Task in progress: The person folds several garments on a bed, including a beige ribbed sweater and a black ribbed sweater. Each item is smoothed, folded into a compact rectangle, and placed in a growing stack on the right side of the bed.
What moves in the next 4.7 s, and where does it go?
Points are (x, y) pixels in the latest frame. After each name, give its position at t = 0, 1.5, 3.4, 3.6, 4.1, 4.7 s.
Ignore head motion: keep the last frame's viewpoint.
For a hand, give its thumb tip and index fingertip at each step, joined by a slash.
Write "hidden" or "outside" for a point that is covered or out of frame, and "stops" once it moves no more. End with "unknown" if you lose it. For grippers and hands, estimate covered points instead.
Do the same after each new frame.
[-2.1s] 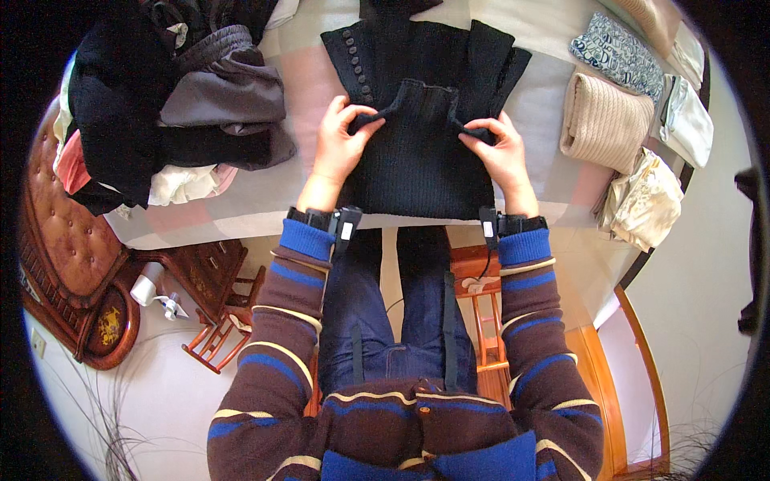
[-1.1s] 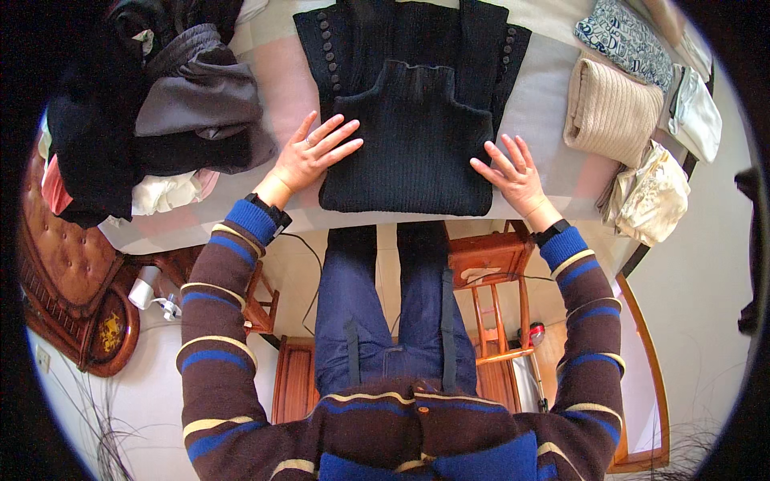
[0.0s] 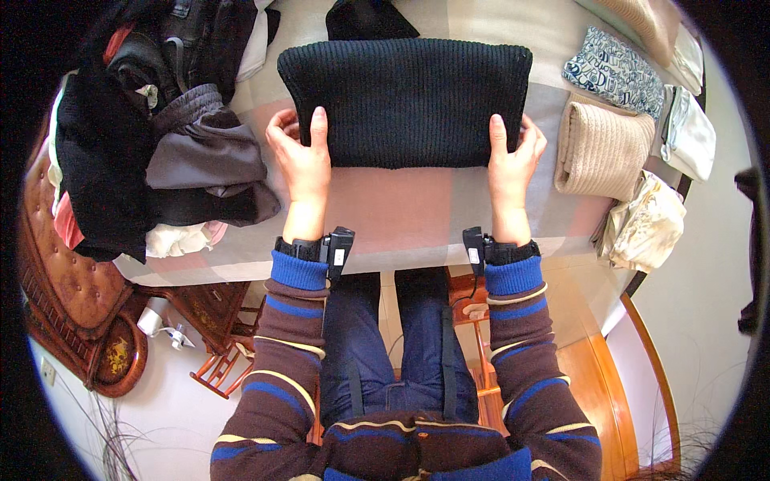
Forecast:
black ribbed sweater with buttons: (407, 103) (494, 62) outside stops
black ribbed mock-neck sweater: (371, 19) (371, 19) (371, 19) outside (454, 181) (297, 470)
left hand: (322, 109)/(291, 110) (433, 44)/(400, 37) unknown
right hand: (494, 115)/(521, 115) (577, 81)/(580, 74) unknown

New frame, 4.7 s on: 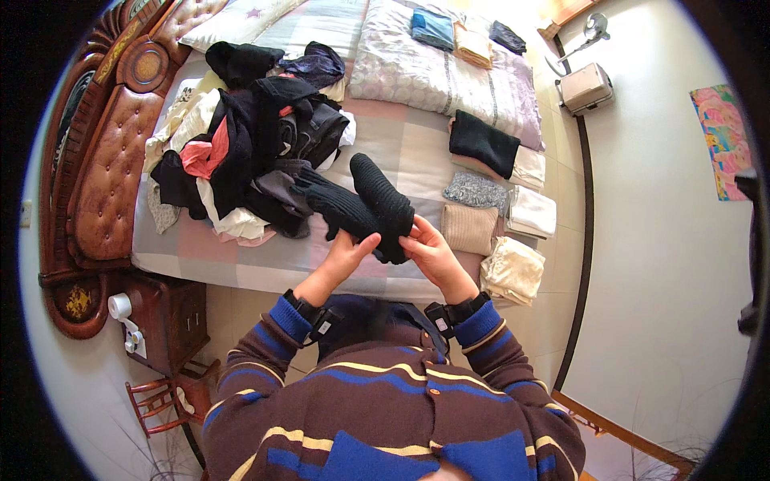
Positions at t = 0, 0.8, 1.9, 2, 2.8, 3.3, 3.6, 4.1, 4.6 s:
black ribbed mock-neck sweater: (365, 210) (459, 247) (453, 231) (453, 229) (428, 250) (403, 243) (411, 252) (416, 181) (403, 206)
left hand: (373, 236)/(369, 215) (461, 244)/(453, 224) (383, 182)/(374, 175) (388, 179)/(375, 161) (417, 221)/(428, 208) (408, 240)/(431, 215) (328, 231)/(330, 220) (334, 128)/(327, 114) (318, 230)/(331, 220)
right hand: (403, 240)/(400, 211) (451, 266)/(462, 236) (518, 228)/(510, 219) (514, 228)/(505, 217) (469, 243)/(459, 244) (447, 230)/(441, 224) (493, 233)/(490, 229) (518, 167)/(518, 161) (472, 244)/(470, 237)

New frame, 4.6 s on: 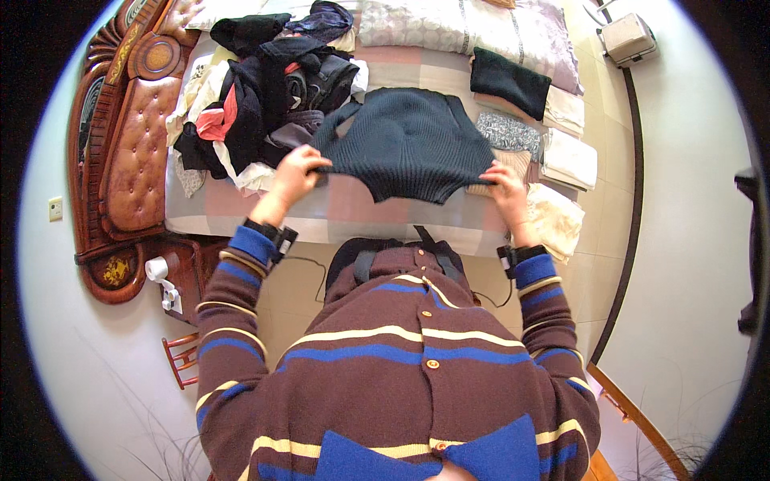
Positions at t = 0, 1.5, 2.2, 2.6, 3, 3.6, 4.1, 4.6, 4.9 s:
black ribbed mock-neck sweater: (405, 144) (398, 188) (404, 146) (404, 156) (403, 172) (404, 162) (407, 170) (406, 165) (410, 164)
left hand: (317, 174)/(328, 163) (338, 249)/(334, 244) (359, 81)/(357, 76) (359, 199)/(346, 195) (350, 222)/(346, 223) (378, 196)/(375, 189) (454, 124)/(437, 117) (425, 112)/(419, 107) (438, 112)/(426, 104)
right hand: (489, 186)/(485, 178) (461, 254)/(460, 248) (478, 107)/(481, 101) (434, 209)/(444, 203) (432, 235)/(446, 233) (452, 215)/(460, 217) (424, 234)/(429, 232) (419, 243)/(425, 244) (423, 244)/(428, 248)

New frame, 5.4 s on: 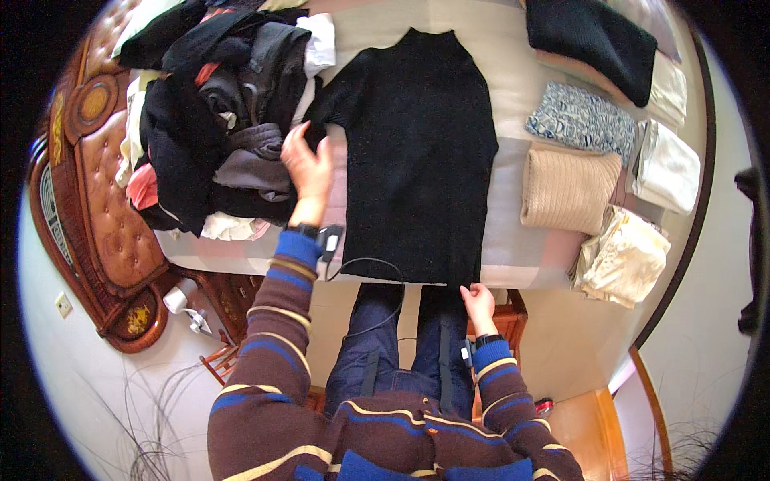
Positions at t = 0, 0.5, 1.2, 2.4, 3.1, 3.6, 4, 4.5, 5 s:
black ribbed mock-neck sweater: (416, 156) (410, 164) (426, 173) (423, 178) (422, 188) (424, 151) (425, 155) (421, 145) (420, 153)
left hand: (332, 141)/(312, 125) (309, 193)/(302, 185) (398, 262)/(402, 239) (344, 239)/(371, 234) (359, 229)/(374, 221) (347, 184)/(357, 185) (354, 198)/(357, 200) (348, 218)/(336, 198) (352, 188)/(372, 178)
right hand: (461, 286)/(470, 289) (430, 126)/(430, 119) (388, 69)/(374, 55) (480, 268)/(488, 250) (481, 246)/(466, 237) (488, 203)/(489, 197) (487, 202)/(490, 197) (488, 226)/(510, 204) (502, 196)/(486, 177)

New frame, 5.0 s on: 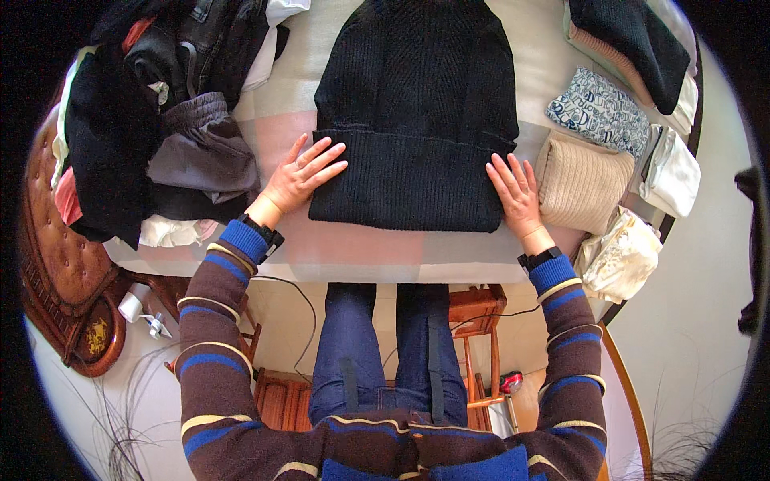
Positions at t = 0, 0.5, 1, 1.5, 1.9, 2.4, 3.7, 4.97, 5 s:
black ribbed mock-neck sweater: (411, 130) (424, 61) (435, 43) (435, 48) (430, 126) (425, 152) (427, 140) (430, 308) (425, 326)
left hand: (319, 171)/(347, 160) (323, 67)/(309, 77) (330, 14)/(313, 17) (360, 23)/(339, 34) (317, 104)/(323, 75) (375, 185)/(378, 138) (379, 44)/(370, 41) (391, 339)/(404, 307) (379, 353)/(386, 325)
right hand: (504, 186)/(489, 164) (533, 101)/(529, 105) (549, 70)/(552, 77) (520, 64)/(518, 72) (545, 152)/(542, 131) (476, 198)/(478, 165) (480, 193)/(486, 179) (451, 260)/(460, 205) (455, 290)/(464, 235)

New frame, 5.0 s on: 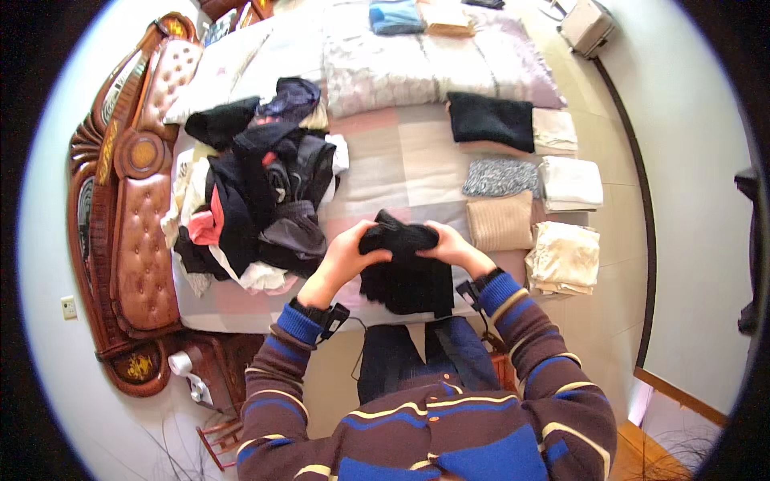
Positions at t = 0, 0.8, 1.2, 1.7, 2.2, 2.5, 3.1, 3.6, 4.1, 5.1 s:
black ribbed mock-neck sweater: (405, 265) (418, 247) (416, 232) (396, 257) (404, 312) (419, 315) (367, 305) (341, 310) (316, 299) (358, 200)
left hand: (383, 249)/(382, 228) (324, 238)/(335, 240) (362, 203)/(350, 187) (386, 238)/(389, 222) (402, 278)/(405, 244) (428, 287)/(413, 268) (376, 295)/(357, 271) (341, 352)/(307, 318) (249, 308)/(225, 275) (288, 169)/(297, 145)
right hand: (417, 254)/(414, 230) (530, 216)/(518, 206) (494, 202)/(462, 191) (389, 289)/(394, 220) (423, 293)/(412, 246) (449, 270)/(463, 246) (415, 285)/(415, 266) (408, 284)/(402, 259) (483, 249)/(484, 245) (534, 197)/(537, 190)

